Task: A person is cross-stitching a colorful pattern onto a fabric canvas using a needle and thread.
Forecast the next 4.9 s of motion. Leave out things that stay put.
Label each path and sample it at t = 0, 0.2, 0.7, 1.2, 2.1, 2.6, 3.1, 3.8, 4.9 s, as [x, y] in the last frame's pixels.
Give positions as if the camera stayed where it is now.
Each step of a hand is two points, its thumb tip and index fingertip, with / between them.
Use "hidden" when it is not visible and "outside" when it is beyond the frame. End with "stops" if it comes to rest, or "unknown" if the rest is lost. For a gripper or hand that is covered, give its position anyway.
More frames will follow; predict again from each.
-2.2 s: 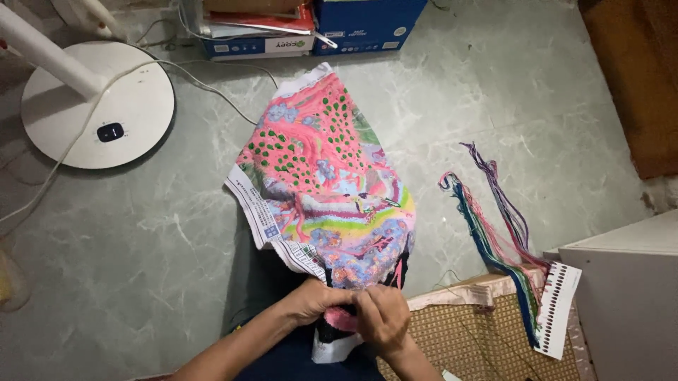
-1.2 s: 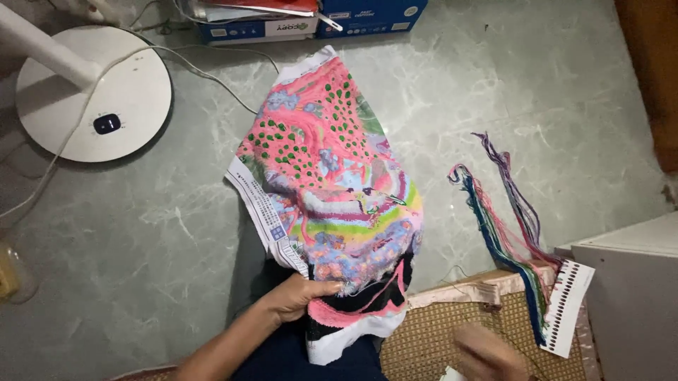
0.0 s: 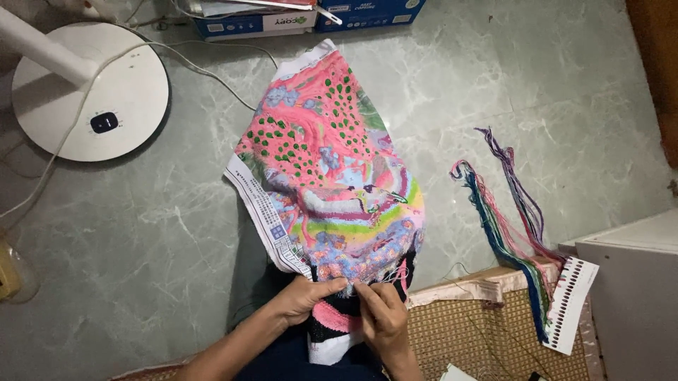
right hand: [362, 300]/[356, 282] [360, 301]/[356, 282] [358, 300]/[356, 282] [359, 294]/[355, 283] [358, 290]/[351, 287] [358, 291]/[353, 291] [357, 291]/[352, 290] [357, 290]/[350, 286] [354, 286]/[352, 280]

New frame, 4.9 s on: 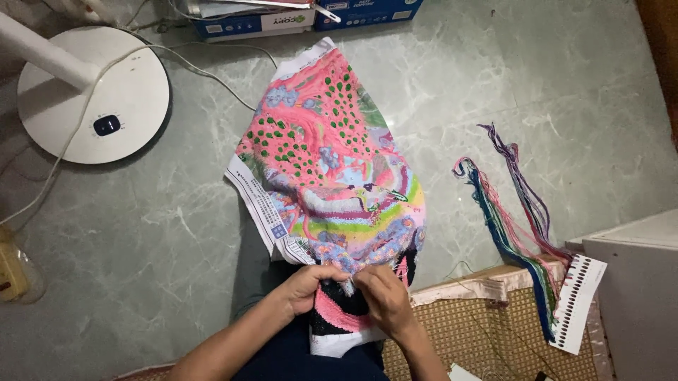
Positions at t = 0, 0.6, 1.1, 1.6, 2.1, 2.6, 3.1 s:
needle with light thread: [353, 277] [346, 307] [388, 326] [431, 346] [353, 282] [352, 281] [348, 278]
right hand: [357, 282]/[355, 277] [333, 331]/[338, 334] unknown

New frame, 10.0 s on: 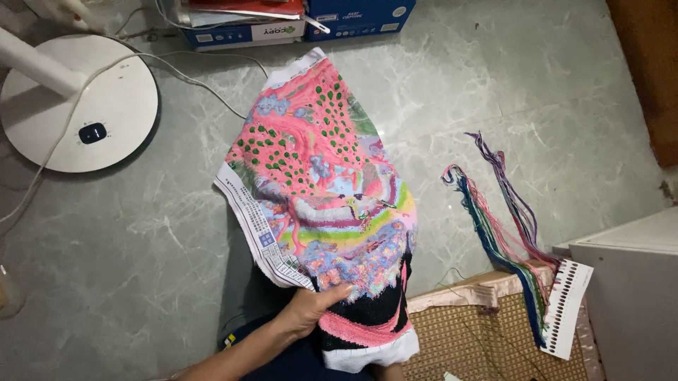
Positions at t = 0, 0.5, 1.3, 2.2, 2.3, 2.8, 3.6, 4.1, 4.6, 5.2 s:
needle with light thread: hidden hidden [363, 292] [473, 297] [408, 288] [350, 283] [349, 286] stops
left hand: [346, 293]/[349, 284] [344, 299]/[351, 284] [345, 305]/[349, 281] [328, 307]/[336, 279] [331, 307]/[339, 283] [337, 293]/[341, 287] stops

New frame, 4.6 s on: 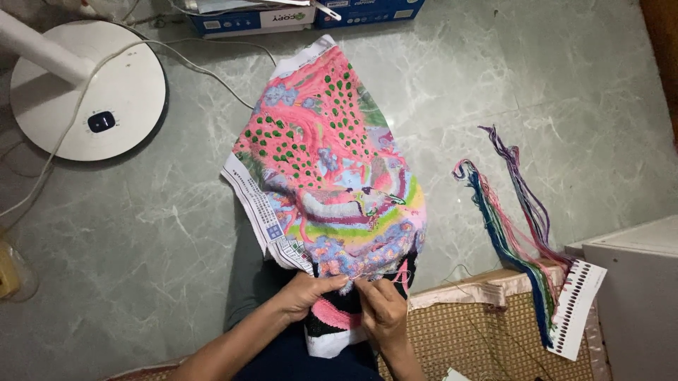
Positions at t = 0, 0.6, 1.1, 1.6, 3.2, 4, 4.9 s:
left hand: [341, 284]/[346, 275] [344, 285]/[351, 273] [346, 286]/[353, 274] [345, 302]/[353, 290] [345, 290]/[352, 275] [341, 290]/[348, 285] [344, 291]/[349, 284]

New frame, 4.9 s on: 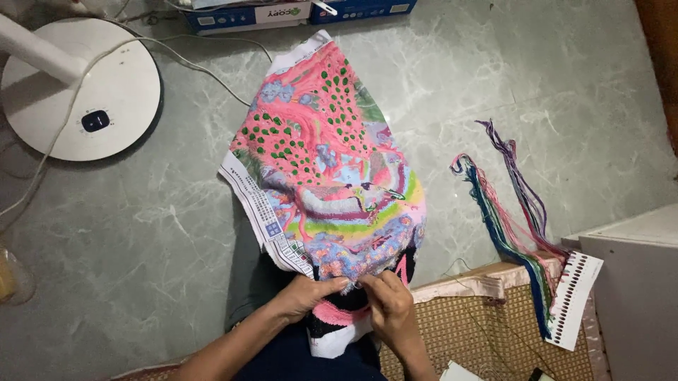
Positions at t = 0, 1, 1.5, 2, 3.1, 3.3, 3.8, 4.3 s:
needle with light thread: [358, 279] [364, 281] [352, 280] [509, 284] [358, 281] stops
right hand: [368, 288]/[359, 279] [368, 286]/[365, 284] [351, 286]/[351, 278] [576, 321]/[569, 313] [364, 289]/[360, 281] stops

